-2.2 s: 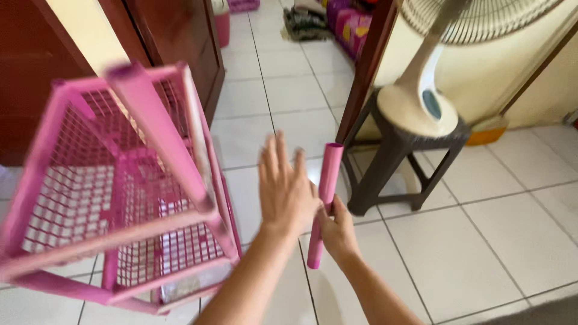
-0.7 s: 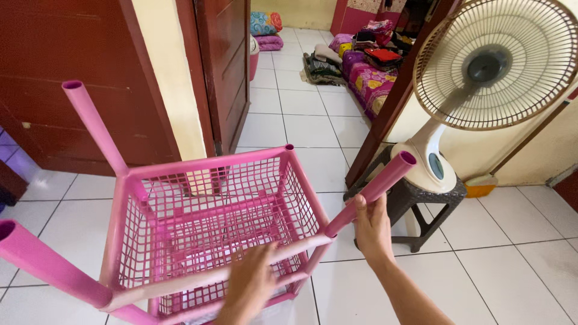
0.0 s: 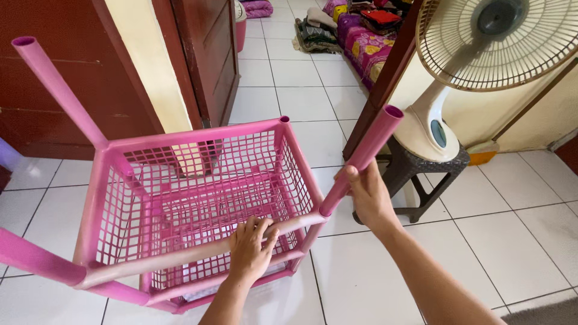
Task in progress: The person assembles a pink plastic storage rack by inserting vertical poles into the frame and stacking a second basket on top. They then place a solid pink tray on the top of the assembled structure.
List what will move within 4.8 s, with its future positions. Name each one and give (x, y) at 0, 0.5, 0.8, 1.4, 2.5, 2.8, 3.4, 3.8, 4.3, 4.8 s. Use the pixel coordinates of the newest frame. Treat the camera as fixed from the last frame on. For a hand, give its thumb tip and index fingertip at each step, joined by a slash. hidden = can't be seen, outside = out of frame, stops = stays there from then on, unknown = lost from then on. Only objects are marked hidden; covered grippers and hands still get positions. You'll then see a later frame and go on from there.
pink plastic basket rack: (203, 212) (211, 206) (209, 202) (213, 197) (229, 223) (197, 210) (197, 210) (197, 210) (197, 210) (219, 218)
pink plastic pole: (361, 162) (346, 181) (348, 182) (348, 181) (345, 171) (331, 187) stops
pink plastic pole: hidden hidden hidden hidden outside outside outside outside (413, 282) (507, 188)
left hand: (278, 233)/(273, 225) (278, 238)/(272, 230) (278, 238)/(270, 230) (282, 240)/(268, 232) (299, 249)/(293, 224) (363, 300)/(365, 280) outside outside (372, 289)/(371, 265) (332, 247)/(316, 229)
right hand: (350, 166)/(348, 161) (327, 190)/(328, 185) (323, 181)/(342, 186) (328, 176)/(336, 187) (333, 190)/(346, 171) (405, 252)/(410, 242) outside outside (400, 288)/(414, 261) (426, 177)/(430, 164)

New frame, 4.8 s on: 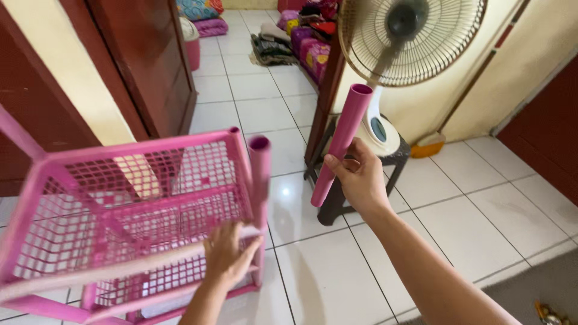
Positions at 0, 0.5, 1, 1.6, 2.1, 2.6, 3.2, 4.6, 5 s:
pink plastic basket rack: (140, 226) (143, 226) (135, 217) (141, 210) (148, 214) (162, 205) (166, 207) (176, 208) (162, 202)
pink plastic pole: (341, 146) (281, 121) (279, 134) (277, 129) (283, 128) (264, 124) (244, 112) (250, 103) (212, 104)
left hand: (264, 240)/(250, 226) (248, 263)/(251, 256) (212, 271)/(218, 258) (260, 225)/(250, 211) (233, 253)/(220, 247) (239, 257)/(224, 250) (240, 257)/(226, 244) (243, 257)/(226, 250) (240, 264)/(222, 233)
right hand: (327, 158)/(333, 146) (297, 149)/(305, 133) (296, 154)/(303, 142) (298, 157)/(302, 146) (303, 149)/(320, 138) (294, 149)/(310, 137) (271, 154)/(281, 133) (273, 124)/(276, 139) (268, 168)/(297, 156)

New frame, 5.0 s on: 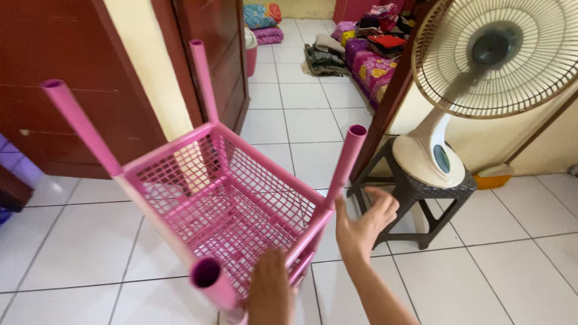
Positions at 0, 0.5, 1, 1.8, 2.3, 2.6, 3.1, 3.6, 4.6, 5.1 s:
pink plastic basket rack: (230, 212) (231, 212) (230, 224) (267, 274) stops
pink plastic pole: (217, 289) (226, 275) (302, 251) (407, 291) stops
left hand: (294, 285)/(280, 251) (250, 323)/outside (235, 304)/(235, 268) outside outside outside outside outside outside outside
right hand: (336, 196)/(369, 189) (200, 261)/(207, 228) (297, 260)/(291, 232) outside outside outside outside outside outside outside

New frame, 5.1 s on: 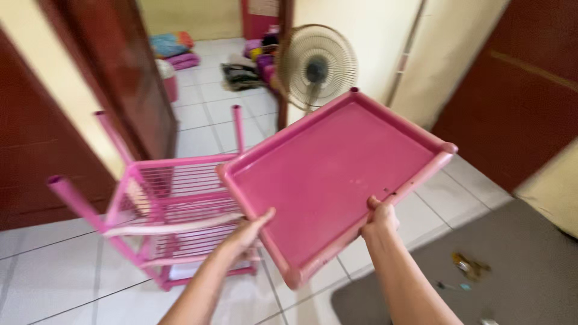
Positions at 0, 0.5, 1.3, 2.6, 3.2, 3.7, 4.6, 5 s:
solid pink tray: (334, 176) (223, 140) (180, 140) (183, 135) (183, 139) (181, 134) (187, 134) (177, 124)
left hand: (269, 214)/(255, 219) (132, 209)/(137, 210) (87, 173)/(92, 174) (100, 173)/(103, 179) (89, 179)/(94, 183) (84, 180)/(94, 192) (102, 173)/(94, 182) (88, 177)/(86, 179)
right hand: (371, 200)/(373, 200) (264, 159)/(264, 162) (262, 162)/(266, 176) (264, 151)/(274, 162) (268, 149)/(275, 149) (271, 148)/(277, 141) (275, 135)/(277, 137) (270, 140)/(274, 138)

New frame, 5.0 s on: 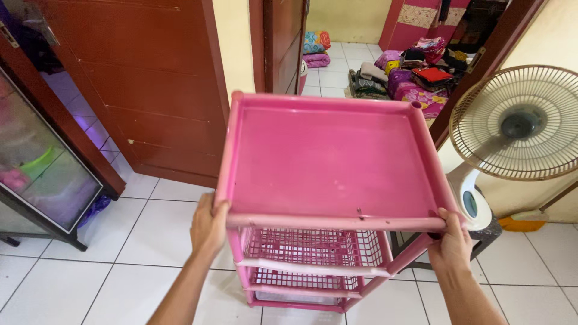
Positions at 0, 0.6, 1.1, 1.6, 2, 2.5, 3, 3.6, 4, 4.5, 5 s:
pink plastic basket rack: (307, 262) (307, 262) (307, 262) (307, 262) (307, 262) (307, 262) (307, 262) (307, 262) (307, 262) (303, 276) (271, 242)
solid pink tray: (332, 161) (326, 173) (325, 174) (323, 173) (328, 169) (316, 170) (324, 172) (324, 186) (323, 181) (320, 180) (298, 158)
left hand: (226, 201)/(222, 196) (211, 196)/(219, 206) (209, 199)/(217, 200) (197, 210)/(215, 200) (220, 216)/(223, 205) (227, 212)/(222, 199) (229, 217)/(212, 199) (342, 250)/(338, 214) (384, 243)/(375, 232) (380, 242)/(369, 239) (395, 210)/(366, 194)
right hand: (443, 211)/(448, 210) (452, 214)/(439, 216) (451, 215)/(433, 220) (429, 219)/(456, 214) (247, 212)/(235, 185) (230, 212)/(206, 188) (228, 216)/(206, 192) (441, 214)/(444, 199) (455, 235)/(428, 235) (447, 250)/(426, 243) (340, 276)/(342, 240)

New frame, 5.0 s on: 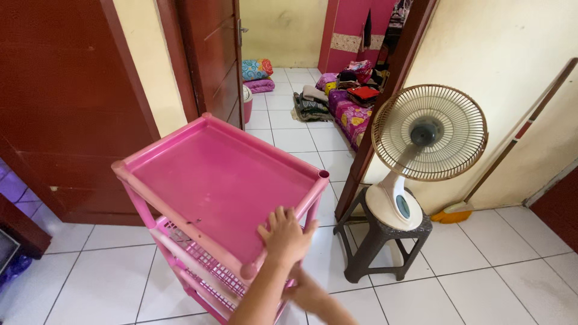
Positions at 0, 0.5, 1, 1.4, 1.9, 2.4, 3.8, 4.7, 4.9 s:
pink plastic basket rack: (212, 271) (256, 282) (244, 285) (250, 285) (250, 285) (250, 285) (273, 268) (252, 274) (252, 271)
pink plastic pole: (312, 212) (312, 212) (298, 258) (298, 258) (299, 262) (157, 269) stops
solid pink tray: (221, 185) (236, 189) (230, 188) (226, 189) (229, 190) (226, 187) (254, 188) (242, 191) (238, 189)
left hand: (314, 222)/(291, 210) (258, 242)/(250, 246) (273, 243)/(266, 229) (270, 244)/(264, 230) (271, 248)/(264, 234) (269, 230)/(260, 238) (259, 255)/(252, 246) (274, 236)/(267, 221) (264, 234)/(258, 219)
right hand: (273, 293)/(276, 257) (334, 227)/(338, 203) (300, 239)/(302, 221) (299, 240)/(300, 233) (300, 247)/(302, 227) (292, 201)/(283, 197) (344, 218)/(359, 196) (342, 233)/(342, 222) (339, 234)/(335, 225)

